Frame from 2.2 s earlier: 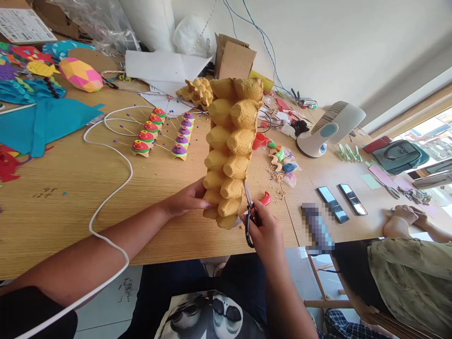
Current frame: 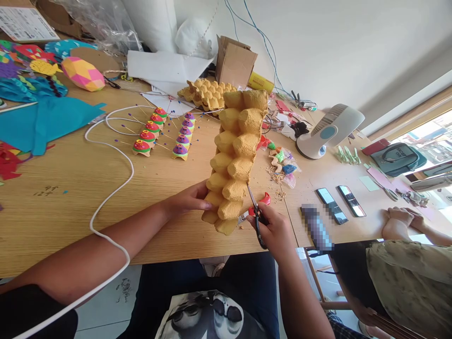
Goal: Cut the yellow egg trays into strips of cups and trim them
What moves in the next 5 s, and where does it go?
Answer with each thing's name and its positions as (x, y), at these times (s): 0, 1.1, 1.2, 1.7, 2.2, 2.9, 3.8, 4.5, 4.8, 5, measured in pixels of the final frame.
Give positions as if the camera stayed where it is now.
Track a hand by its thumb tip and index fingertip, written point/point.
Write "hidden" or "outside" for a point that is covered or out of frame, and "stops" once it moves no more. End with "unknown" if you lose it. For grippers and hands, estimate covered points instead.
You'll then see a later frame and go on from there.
black-handled scissors: (256, 213) (249, 213) (249, 213) (247, 208) (245, 204) (243, 202) (251, 193) (257, 174) stops
left hand: (211, 208)/(226, 188) (209, 212)/(225, 196) (209, 213)/(226, 196) (207, 212)/(225, 198) (210, 213)/(226, 199) (209, 212)/(225, 199) (210, 201)/(225, 187) (215, 192)/(223, 177) (219, 195)/(224, 179) (219, 196)/(223, 179)
right hand: (247, 215)/(250, 214) (238, 216)/(242, 204) (237, 216)/(241, 203) (241, 209)/(242, 199) (242, 209)/(240, 199) (239, 206)/(237, 197) (239, 192)/(242, 189) (250, 179)/(248, 172) (247, 179)/(247, 172) (245, 179)/(246, 172)

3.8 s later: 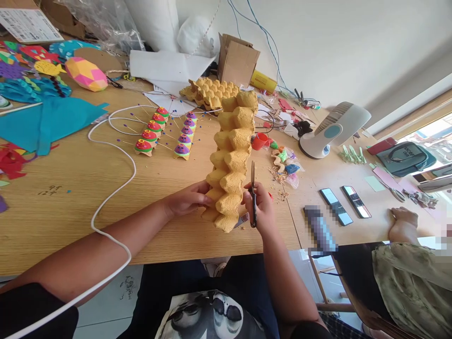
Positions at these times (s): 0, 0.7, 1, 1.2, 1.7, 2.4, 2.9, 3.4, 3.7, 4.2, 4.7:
yellow egg tray strip: (232, 160) (230, 157) (235, 160) (235, 159) (236, 162) (232, 166) (230, 168) (225, 166) (222, 164) (220, 163) (219, 161)
black-handled scissors: (253, 193) (259, 174) (259, 174) (258, 175) (261, 175) (258, 175) (255, 174) (248, 177) (242, 183) stops
left hand: (211, 202)/(226, 187) (216, 192)/(224, 177) (220, 195)/(225, 179) (220, 196)/(224, 178) (221, 182)/(223, 176) (225, 187)/(228, 162) (220, 181)/(226, 161) (211, 175)/(220, 160) (210, 174)/(218, 161) (208, 172)/(216, 159) (207, 172)/(214, 159)
right hand: (241, 192)/(244, 189) (251, 179)/(250, 171) (248, 179)/(249, 171) (247, 179)/(248, 172) (250, 180)/(253, 170) (246, 181)/(248, 171) (247, 173)/(254, 165) (241, 180)/(244, 172) (235, 187)/(239, 176) stops

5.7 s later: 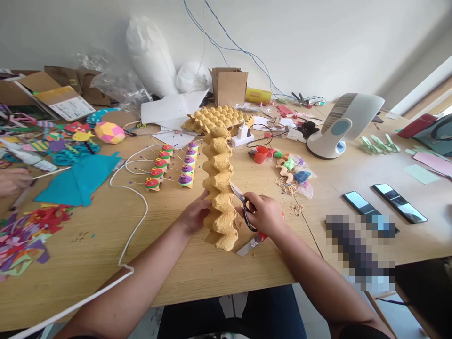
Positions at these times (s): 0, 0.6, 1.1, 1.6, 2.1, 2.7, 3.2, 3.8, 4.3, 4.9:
yellow egg tray strip: (220, 188) (222, 189) (223, 189) (223, 190) (223, 188) (227, 196) (226, 193) (222, 184) (220, 193) (219, 182)
black-handled scissors: (245, 203) (249, 202) (249, 202) (250, 202) (251, 200) (253, 198) (253, 198) (252, 205) (245, 209) (251, 208)
left hand: (214, 200)/(219, 187) (217, 202)/(222, 189) (218, 202)/(222, 189) (217, 202)/(223, 189) (217, 201)/(219, 187) (219, 202)/(226, 191) (218, 202)/(224, 189) (217, 195)/(217, 178) (210, 189)/(220, 194) (214, 194)/(213, 177)
right hand: (236, 206)/(242, 199) (241, 205)/(244, 200) (241, 204)/(245, 200) (242, 205)/(246, 200) (244, 204)/(247, 198) (245, 202)/(248, 194) (247, 200)/(249, 194) (242, 206)/(246, 202) (242, 216)/(240, 205) (241, 214)/(245, 208)

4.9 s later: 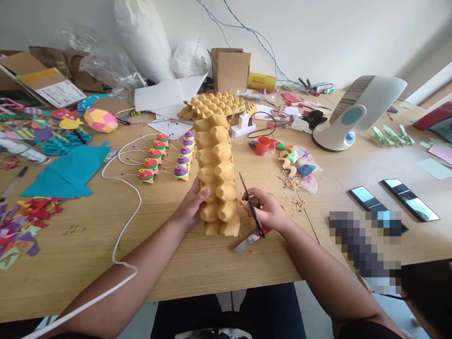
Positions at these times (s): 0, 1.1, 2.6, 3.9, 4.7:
yellow egg tray strip: (216, 175) (205, 165) (206, 166) (220, 177) (219, 174)
black-handled scissors: (251, 203) (240, 207) (242, 203) (248, 194) (246, 193)
left hand: (210, 188)/(210, 170) (205, 186)/(203, 169) (210, 184)/(203, 166) (214, 193)/(215, 172) (216, 196)/(214, 172)
right hand: (240, 210)/(243, 203) (233, 217)/(235, 209) (234, 212)/(237, 208) (245, 202)/(243, 188) (244, 200)/(241, 188)

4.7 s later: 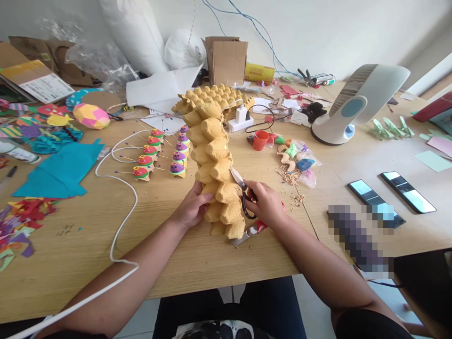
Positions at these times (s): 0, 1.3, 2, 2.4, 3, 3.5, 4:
yellow egg tray strip: (215, 170) (217, 171) (217, 170) (218, 171) (219, 174) (223, 180) (225, 183)
left hand: (213, 193)/(211, 168) (215, 193)/(212, 168) (215, 193)/(214, 174) (215, 194)/(214, 175) (214, 192)/(214, 171) (216, 197)/(221, 179) (217, 201)/(223, 185)

